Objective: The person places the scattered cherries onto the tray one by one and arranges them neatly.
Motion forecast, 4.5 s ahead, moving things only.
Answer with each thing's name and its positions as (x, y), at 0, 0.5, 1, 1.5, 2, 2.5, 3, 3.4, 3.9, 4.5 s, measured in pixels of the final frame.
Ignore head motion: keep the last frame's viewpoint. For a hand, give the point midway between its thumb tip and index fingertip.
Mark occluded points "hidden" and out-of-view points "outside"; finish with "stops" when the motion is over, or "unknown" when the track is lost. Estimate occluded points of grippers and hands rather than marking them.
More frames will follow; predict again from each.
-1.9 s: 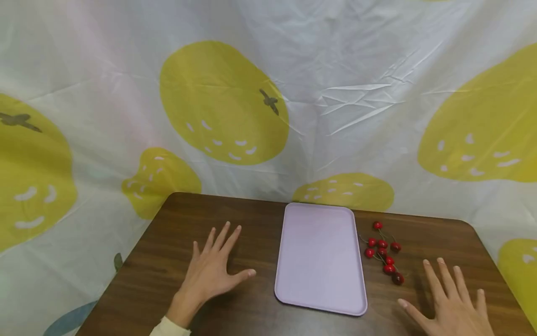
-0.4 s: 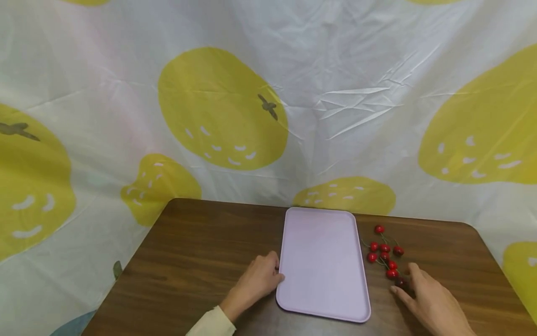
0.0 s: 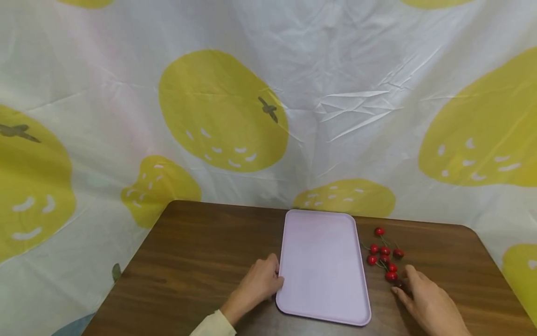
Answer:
dark purple cherry: (399, 284) (400, 284) (402, 280) (385, 265) (359, 254) (344, 244) (328, 235) (314, 233) (308, 235) (307, 236)
right hand: (394, 279) (395, 281) (397, 275) (378, 261) (355, 252) (341, 242) (326, 234) (315, 232) (309, 235) (307, 235)

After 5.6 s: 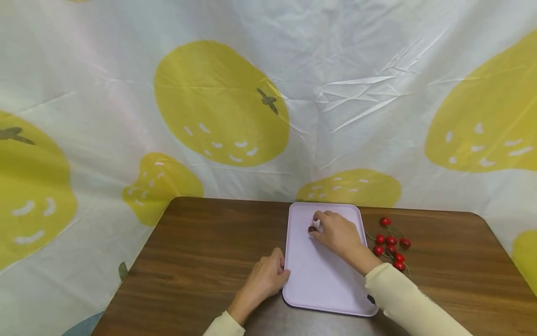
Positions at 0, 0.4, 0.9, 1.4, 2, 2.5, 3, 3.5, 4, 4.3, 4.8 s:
red cherry: (399, 266) (399, 266) (399, 266) (399, 266) (399, 266) (397, 265) (400, 261) (383, 250) (356, 241) (338, 233) (325, 230)
right hand: (314, 224) (330, 222) (365, 229) (385, 249) (391, 259) (390, 261) (393, 258) (376, 249) (353, 239) (337, 232) (325, 228)

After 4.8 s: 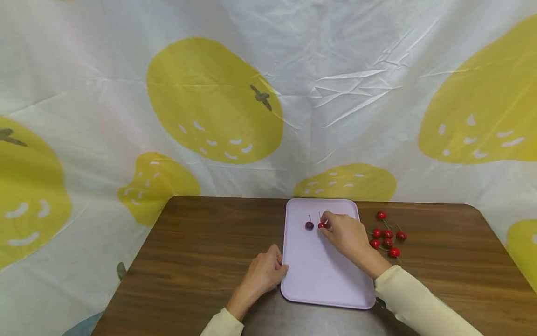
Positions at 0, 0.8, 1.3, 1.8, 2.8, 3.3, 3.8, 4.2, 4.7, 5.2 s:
dark red cherry: (388, 243) (388, 243) (388, 243) (388, 243) (388, 243) (388, 243) (387, 243) (386, 241) (387, 239) (377, 229)
right hand: (322, 223) (320, 224) (320, 222) (324, 222) (361, 218) (386, 236) (382, 239) (381, 238) (381, 237) (373, 227)

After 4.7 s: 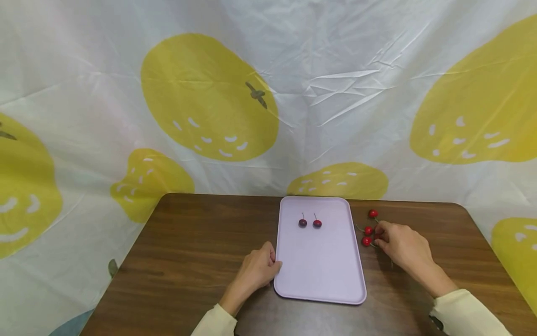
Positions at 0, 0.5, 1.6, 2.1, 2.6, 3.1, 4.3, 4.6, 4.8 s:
dark red cherry: (378, 236) (369, 227) (331, 222) stops
right hand: (373, 234) (365, 225) (329, 220) (327, 222) (326, 222) (327, 217) (397, 223) (397, 226) (391, 227)

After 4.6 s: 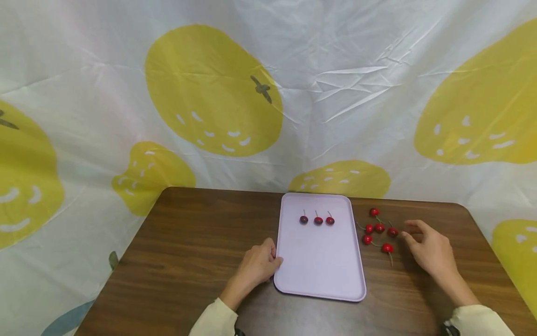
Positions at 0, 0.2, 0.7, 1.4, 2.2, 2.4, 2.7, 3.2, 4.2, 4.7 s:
deep red cherry: (393, 232) (393, 232) (392, 231) (391, 227) (343, 221) (329, 226) (314, 233) (304, 236) stops
right hand: (398, 225) (392, 226) (387, 226) (384, 224) (341, 220) (328, 225) (314, 231) (306, 234) (304, 236) (321, 227)

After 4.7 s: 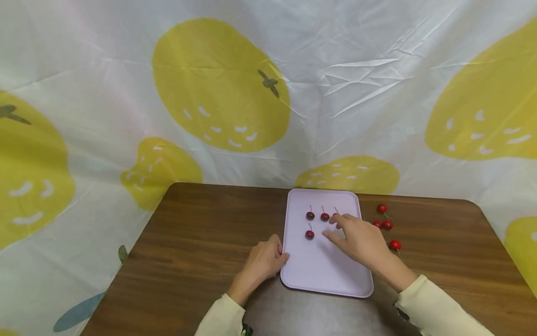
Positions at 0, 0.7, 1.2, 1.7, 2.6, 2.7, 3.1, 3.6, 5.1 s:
red cherry: (388, 225) (388, 225) (388, 225) (387, 224) (362, 218) (352, 221) (329, 234) (325, 237) (324, 238)
right hand: (328, 224) (375, 221) (390, 216) (383, 220) (359, 218) (351, 219) (330, 232) (325, 235) (345, 223)

